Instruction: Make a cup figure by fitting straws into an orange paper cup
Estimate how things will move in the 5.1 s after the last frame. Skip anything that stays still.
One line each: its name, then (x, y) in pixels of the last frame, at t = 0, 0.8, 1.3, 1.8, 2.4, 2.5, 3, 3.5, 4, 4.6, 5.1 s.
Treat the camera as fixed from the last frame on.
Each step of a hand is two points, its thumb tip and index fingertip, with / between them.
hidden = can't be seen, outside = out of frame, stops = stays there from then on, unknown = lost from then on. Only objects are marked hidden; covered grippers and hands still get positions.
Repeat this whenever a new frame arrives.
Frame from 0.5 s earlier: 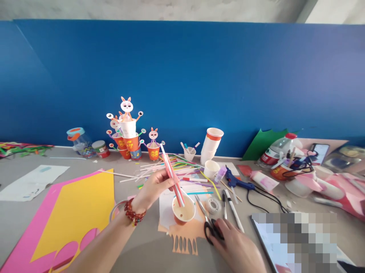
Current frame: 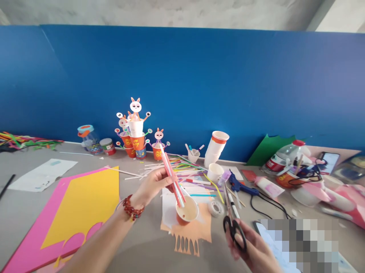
bundle of pink and white straws: (172, 176) (153, 194) (159, 197) (160, 199) (160, 198) (160, 198) (160, 200) (165, 202) (162, 199) (154, 198) (148, 200)
black-handled scissors: (232, 216) (185, 227) (193, 224) (192, 218) (191, 219) (190, 218) (191, 217) (188, 220) (184, 221) (178, 219) (172, 219)
left hand: (177, 177)/(176, 179) (159, 193)/(157, 192) (162, 194)/(161, 195) (166, 197)/(165, 200) (164, 196)/(164, 200) (164, 196)/(164, 200) (165, 199)/(166, 202) (169, 200)/(169, 204) (168, 197)/(167, 200) (161, 194)/(160, 198) (155, 195)/(154, 197)
right hand: (232, 229)/(224, 228) (195, 253)/(173, 245) (206, 248)/(181, 241) (206, 236)/(182, 241) (203, 241)/(181, 236) (202, 242)/(181, 238) (204, 228)/(180, 241) (180, 241)/(189, 231) (182, 235)/(181, 236) (176, 230)/(180, 235) (168, 230)/(177, 238)

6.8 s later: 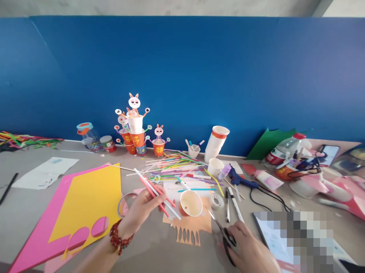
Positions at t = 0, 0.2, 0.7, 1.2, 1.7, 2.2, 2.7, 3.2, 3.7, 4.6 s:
bundle of pink and white straws: (157, 193) (164, 193) (182, 190) (194, 187) (201, 181) (197, 183) (199, 184) (199, 184) (199, 188) (205, 186)
orange paper cup: (190, 206) (190, 206) (190, 206) (190, 206) (190, 206) (189, 199) (190, 196) (189, 195) (188, 193) (188, 191)
black-handled scissors: (221, 229) (212, 226) stops
left hand: (167, 193)/(166, 198) (176, 195)/(174, 202) (192, 200)/(188, 201) (198, 195)/(194, 196) (188, 179)/(188, 184) (186, 218)/(192, 176) (186, 210)/(195, 172) (185, 209)/(195, 172) (186, 209)/(191, 169) (187, 208)/(191, 166)
right hand: (227, 239)/(226, 236) (228, 244)/(226, 236) (190, 206)/(191, 204) (195, 184)/(194, 182) (201, 176)/(201, 172) (197, 185)/(193, 185) (200, 189)/(195, 189) (198, 188)/(195, 188) (198, 190)/(195, 191) (196, 185)/(196, 185)

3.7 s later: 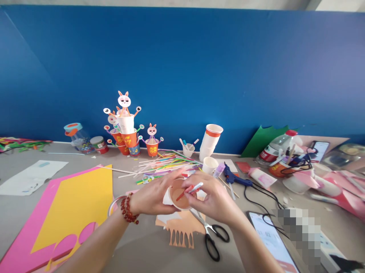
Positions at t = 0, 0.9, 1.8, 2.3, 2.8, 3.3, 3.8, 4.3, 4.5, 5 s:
bundle of pink and white straws: (190, 190) (196, 187) (192, 191) (193, 194) (193, 186) (188, 178) (187, 180) (186, 183) (185, 184) (186, 195)
orange paper cup: (179, 195) (178, 193) (182, 198) (181, 198) (179, 196) (173, 195) stops
left hand: (178, 211)/(183, 170) (179, 211)/(182, 167) (179, 214)/(183, 169) (179, 215)/(182, 168) (181, 212)/(182, 167) (177, 212)/(178, 178) (176, 213)/(177, 181) stops
right hand: (190, 192)/(187, 193) (188, 186)/(187, 187) (182, 192)/(180, 193) (180, 196)/(178, 195) (185, 195)/(180, 179) (182, 186)/(177, 182) (182, 190)/(180, 191) (184, 190)/(177, 189) (184, 189)/(175, 188) (183, 195)/(171, 189)

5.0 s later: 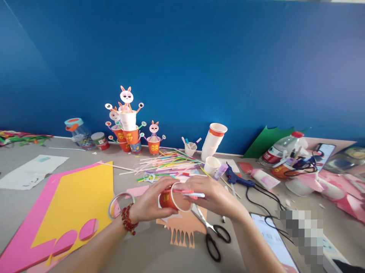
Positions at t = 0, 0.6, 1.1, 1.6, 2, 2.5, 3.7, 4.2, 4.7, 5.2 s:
bundle of pink and white straws: (189, 195) (185, 188) (183, 187) (175, 170) (167, 163) (171, 175) (185, 184) (188, 184) (183, 184) (182, 185)
orange paper cup: (175, 197) (176, 202) (175, 200) (172, 192) (166, 187) (169, 203) (182, 209) stops
left hand: (176, 213)/(180, 182) (173, 211)/(176, 185) (173, 213)/(170, 182) (169, 200)/(166, 171) (162, 188)/(163, 168) (172, 208)/(175, 194) (162, 199)/(165, 200) (163, 207)/(164, 193) (162, 198)/(163, 205) (161, 198)/(161, 205)
right hand: (186, 195)/(174, 189) (183, 193)/(178, 194) (180, 193)/(179, 199) (184, 183)/(182, 183) (182, 186)/(182, 191) (187, 198)/(184, 206) (188, 203)/(186, 194) (189, 204)/(188, 191) stops

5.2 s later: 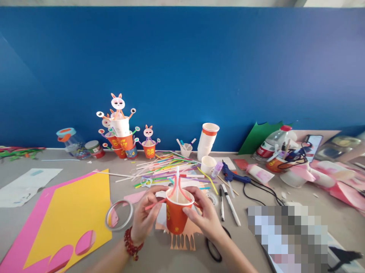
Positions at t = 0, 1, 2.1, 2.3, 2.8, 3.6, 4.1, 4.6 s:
bundle of pink and white straws: (177, 187) (177, 187) (191, 203) (192, 202) (192, 201) (181, 191) (188, 200) (185, 198)
orange paper cup: (178, 212) (177, 211) (176, 221) (177, 221) (177, 221) (173, 216) (177, 224) (177, 224)
left hand: (157, 202)/(157, 210) (159, 201)/(161, 207) (166, 210)/(169, 217) (167, 209)/(169, 217) (170, 205)/(174, 207) (169, 204)/(175, 195) (177, 222)/(180, 197) (176, 223)/(177, 195)
right hand: (184, 207)/(183, 193) (183, 208)/(183, 193) (182, 208)/(182, 206) (183, 206)/(184, 206) (184, 204)/(184, 205) (190, 194)/(185, 192) (185, 201)/(186, 202) (184, 200)/(184, 200)

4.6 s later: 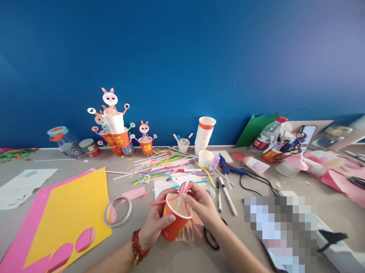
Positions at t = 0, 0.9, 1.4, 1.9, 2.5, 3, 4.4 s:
orange paper cup: (175, 218) (174, 218) (176, 216) (176, 215) (178, 219) (177, 216) (184, 223)
left hand: (174, 217)/(175, 190) (175, 216)/(174, 196) (179, 220)/(176, 195) (181, 219)/(176, 193) (169, 208)/(177, 199) (169, 204)/(175, 195) (172, 209)/(174, 208)
right hand: (181, 195)/(182, 194) (180, 196)/(179, 195) (179, 197)/(179, 196) (178, 197)/(178, 194) (182, 196)/(179, 192) (182, 217)/(176, 193) (181, 213)/(177, 205)

